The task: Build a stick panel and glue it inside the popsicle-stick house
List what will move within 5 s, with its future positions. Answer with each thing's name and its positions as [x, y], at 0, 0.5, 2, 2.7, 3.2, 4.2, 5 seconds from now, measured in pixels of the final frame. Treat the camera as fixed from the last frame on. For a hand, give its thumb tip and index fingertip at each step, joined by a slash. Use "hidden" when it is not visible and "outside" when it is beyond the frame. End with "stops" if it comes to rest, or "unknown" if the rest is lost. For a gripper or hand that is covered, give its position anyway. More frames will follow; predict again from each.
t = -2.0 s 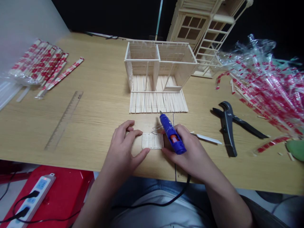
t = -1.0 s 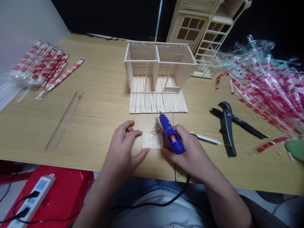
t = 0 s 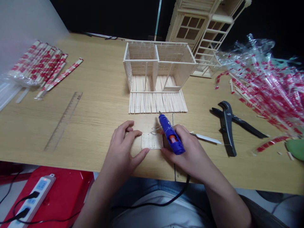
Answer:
right hand: [168, 146]/[169, 141] [167, 145]/[169, 141] [168, 146]/[169, 141] [168, 147]/[169, 141] [168, 146]/[169, 141] [169, 147]/[169, 141] [170, 149]/[167, 135]

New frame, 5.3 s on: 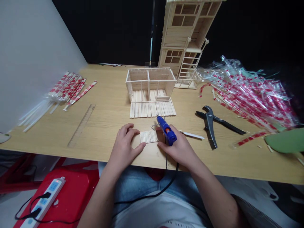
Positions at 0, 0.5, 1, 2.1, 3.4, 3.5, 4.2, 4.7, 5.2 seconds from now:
blue hot glue gun: [167, 130] [182, 128] [254, 140] [151, 130] [198, 137] [204, 143] [130, 141] [100, 129] [98, 133]
left hand: [143, 142]/[139, 134] [143, 142]/[139, 134] [143, 141]/[140, 132] [142, 143]/[138, 133] [105, 150]/[110, 147] [137, 139]/[138, 133] [80, 117]/[82, 121] [86, 131]/[83, 130] [86, 127]/[80, 127]
right hand: [161, 142]/[160, 132] [166, 138]/[168, 123] [217, 145]/[224, 147] [153, 140]/[153, 138] [176, 146]/[183, 144] [180, 154]/[186, 150] [124, 156]/[128, 146] [100, 146]/[108, 124] [149, 144]/[152, 129]

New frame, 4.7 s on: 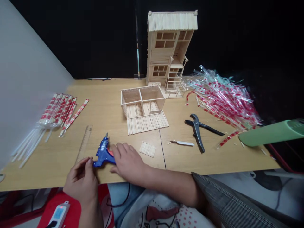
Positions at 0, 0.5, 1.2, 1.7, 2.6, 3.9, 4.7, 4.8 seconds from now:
small wooden stick panel: [147, 149] [147, 149] [147, 147] [147, 146] [150, 144] [152, 144] stops
left hand: [93, 158]/[88, 157] [92, 155]/[85, 155] [70, 166]/[69, 168] [140, 152]/[141, 147] [198, 174]/[200, 177] [150, 150]/[148, 135] [149, 149]/[144, 131] [149, 150]/[144, 131]
right hand: [108, 170]/[111, 148] [151, 159]/[151, 145] [152, 150]/[145, 141] [150, 150]/[145, 139] [156, 147]/[151, 136] [162, 149]/[155, 135] [161, 142]/[161, 145] [161, 142]/[161, 145]

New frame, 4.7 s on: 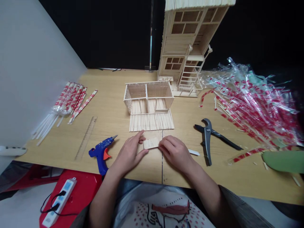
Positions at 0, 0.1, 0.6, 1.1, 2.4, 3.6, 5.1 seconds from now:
small wooden stick panel: [151, 143] [151, 143] [152, 141] [157, 131] [164, 103] [164, 108] [165, 107]
left hand: [146, 150]/[144, 131] [146, 150]/[144, 131] [143, 146]/[137, 129] [135, 134]/[137, 130] [148, 132]/[147, 131] [159, 105]/[158, 102] [159, 105]/[158, 102]
right hand: [161, 145]/[160, 148] [161, 145]/[160, 148] [165, 145]/[162, 145] [170, 132]/[171, 132] [171, 104]/[171, 104] stops

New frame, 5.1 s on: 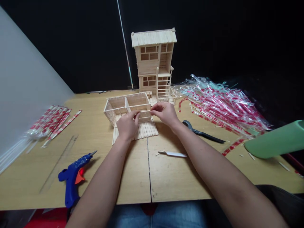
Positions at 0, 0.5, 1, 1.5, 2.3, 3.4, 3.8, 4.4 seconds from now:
small wooden stick panel: [145, 115] [145, 116] [145, 116] [145, 116] [143, 101] [143, 114] [141, 113] [143, 116]
right hand: [150, 112]/[150, 111] [150, 112]/[150, 112] [151, 112]/[150, 112] [151, 112]/[149, 113] [152, 101]/[155, 101] [148, 112]/[145, 112] stops

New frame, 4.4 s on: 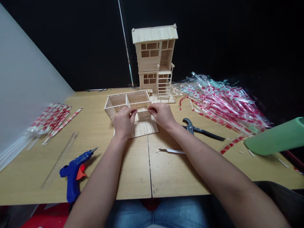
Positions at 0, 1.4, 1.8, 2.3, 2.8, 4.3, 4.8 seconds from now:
small wooden stick panel: [143, 113] [145, 114] [145, 113] [144, 113] [146, 113] [133, 137] [108, 164]
left hand: [136, 111]/[137, 110] [139, 111]/[140, 110] [138, 112]/[140, 111] [135, 112]/[137, 111] [139, 111]/[141, 116] [129, 140]/[126, 139] unknown
right hand: [149, 110]/[146, 111] [153, 110]/[150, 111] [153, 109]/[150, 111] [152, 110]/[149, 110] [151, 110]/[151, 109] [262, 16]/[251, 11] [180, 167]/[175, 167]

